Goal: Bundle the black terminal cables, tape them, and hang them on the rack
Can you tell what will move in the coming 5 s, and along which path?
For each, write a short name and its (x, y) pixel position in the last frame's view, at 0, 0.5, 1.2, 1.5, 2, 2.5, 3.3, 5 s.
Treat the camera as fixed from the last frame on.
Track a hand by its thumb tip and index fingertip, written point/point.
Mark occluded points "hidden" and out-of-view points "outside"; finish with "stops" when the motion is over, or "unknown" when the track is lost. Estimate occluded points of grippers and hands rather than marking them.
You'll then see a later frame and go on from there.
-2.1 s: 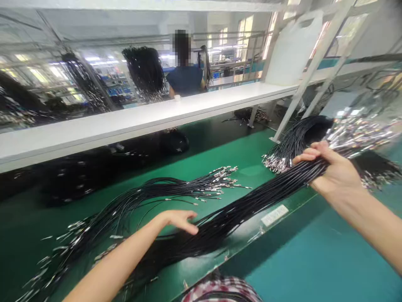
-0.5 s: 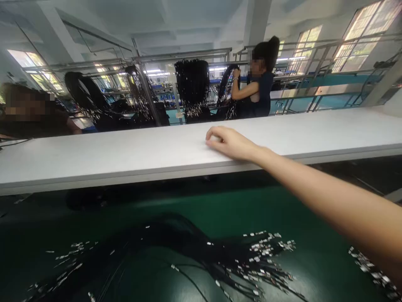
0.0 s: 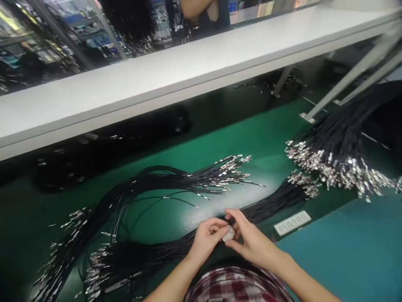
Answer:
thick bundle of black terminal cables: (210, 235) (210, 235) (210, 240) (217, 245) (223, 251) (225, 252) (227, 257) (224, 260)
small roll of clear tape: (228, 235) (243, 252) (237, 253) (240, 254) (249, 257) (249, 257) hidden hidden
left hand: (232, 230)/(230, 227) (228, 241)/(230, 249) (220, 224)/(223, 230) (223, 229)/(222, 231) (233, 237)/(224, 236) (233, 240)/(227, 238) (235, 246)/(225, 246) (232, 240)/(226, 243)
right hand: (231, 240)/(224, 212) (226, 252)/(227, 253) (225, 241)/(230, 248) (229, 246)/(229, 241) (231, 260)/(228, 261) (234, 263)/(236, 261) (243, 272)/(244, 261) (231, 262)/(229, 258)

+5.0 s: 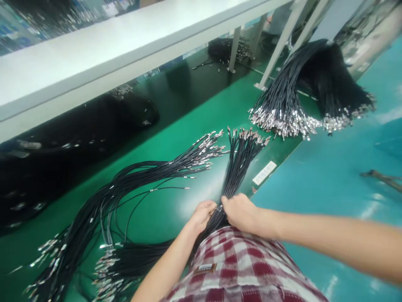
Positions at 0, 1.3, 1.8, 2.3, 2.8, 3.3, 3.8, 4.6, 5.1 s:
thick bundle of black terminal cables: (217, 218) (228, 207) (233, 203) (223, 212) (228, 212) (230, 214) (237, 204) (226, 214) (231, 216)
small roll of clear tape: hidden (221, 200) (237, 213) (231, 207) (225, 201) (224, 201) (239, 213) (230, 209) (225, 207)
left hand: (221, 203)/(217, 207) (229, 205)/(224, 197) (233, 205)/(232, 206) (234, 207)/(236, 214) (229, 200)/(226, 194) (231, 207)/(227, 195) (237, 205)/(235, 204) (236, 203)/(236, 215) (230, 197)/(231, 208)
right hand: (224, 219)/(222, 217) (229, 196)/(229, 199) (229, 198)/(231, 203) (232, 209)/(234, 208) (234, 199)/(227, 199) (232, 199)/(228, 202) (233, 200)/(233, 207) (233, 214)/(237, 214) (239, 199)/(229, 195)

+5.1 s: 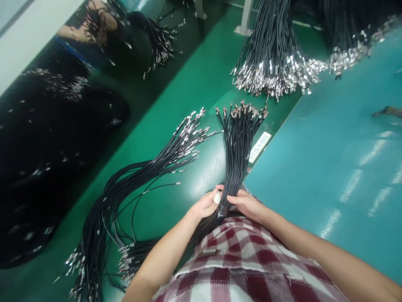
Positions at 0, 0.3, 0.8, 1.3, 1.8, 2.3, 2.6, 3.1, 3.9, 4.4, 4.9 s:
thick bundle of black terminal cables: (222, 210) (221, 213) (228, 198) (221, 207) (218, 206) (220, 204) (230, 196) (225, 201) (207, 194) (201, 205) (201, 205)
small roll of clear tape: (217, 198) (212, 198) (231, 203) (236, 203) (221, 195) (208, 189) (234, 207) hidden hidden (201, 167) (151, 131)
left hand: (221, 187)/(224, 197) (215, 206)/(219, 201) (234, 205)/(228, 195) (227, 189)/(231, 198) (223, 192)/(226, 199) (214, 195)/(215, 188) (237, 212)/(234, 198) (240, 201)/(232, 202) (223, 193)/(217, 197) (192, 190)/(202, 183) (63, 149)/(65, 130)
right hand: (225, 196)/(217, 190) (225, 198)/(216, 188) (226, 189)/(229, 197) (227, 210)/(229, 209) (224, 205)/(214, 191) (224, 190)/(216, 190) (227, 188)/(225, 200) (230, 205)/(235, 211) (240, 206)/(243, 209) (177, 167)/(176, 172) (62, 121)/(90, 128)

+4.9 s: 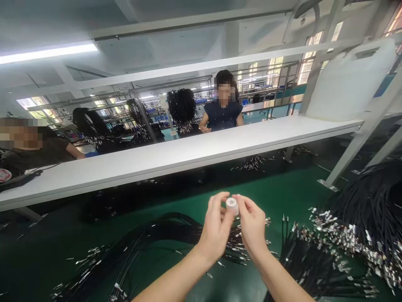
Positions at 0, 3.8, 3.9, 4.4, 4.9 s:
small roll of clear tape: (232, 206) (199, 145) stops
loose bunch of black terminal cables: (154, 231) (167, 237) (168, 241) (198, 230) (177, 224)
left hand: (237, 209)/(232, 198) outside/(77, 291) outside/(86, 281) outside (202, 249)/(208, 242)
right hand: (237, 197)/(233, 199) (204, 264)/(200, 243) (218, 258)/(210, 247) (229, 275)/(226, 263) (240, 289)/(237, 290)

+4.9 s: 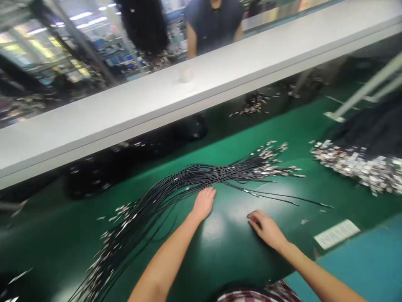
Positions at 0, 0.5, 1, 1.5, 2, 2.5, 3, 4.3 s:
loose bunch of black terminal cables: (179, 183) (200, 175) (199, 182) (214, 208) (230, 207) (268, 212) (278, 211) (278, 211)
left hand: (210, 198)/(214, 191) (225, 199)/(227, 195) (207, 192)/(208, 185) (205, 223)/(212, 213) (266, 237)/(268, 229) (295, 239)/(291, 242) (301, 215)/(303, 217) (314, 231)/(314, 233)
right hand: (252, 220)/(248, 220) (257, 211)/(257, 210) (271, 215)/(263, 216) (272, 205)/(266, 201) (311, 234)/(314, 241) (331, 233)/(314, 224) (343, 230)/(332, 233) (357, 241)/(336, 233)

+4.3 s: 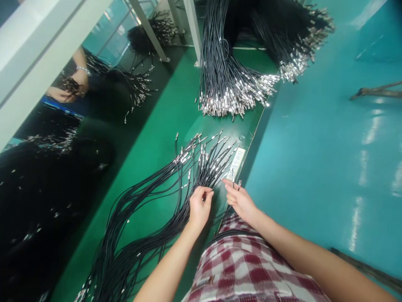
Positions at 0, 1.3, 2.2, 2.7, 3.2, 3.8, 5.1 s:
small handful of black terminal cables: (225, 211) (225, 216) (226, 213) (224, 220) (225, 220) (225, 218) (226, 222)
left hand: (212, 192)/(213, 193) (207, 181)/(209, 183) (209, 199)/(210, 202) (215, 230)/(213, 235) (205, 193)/(205, 193) (222, 207)/(222, 211) (208, 187)/(210, 187)
right hand: (225, 185)/(223, 182) (227, 184)/(227, 187) (233, 177)/(226, 180) (239, 180)/(235, 189) (230, 185)/(237, 197) (235, 184)/(235, 199) (230, 187)/(231, 195)

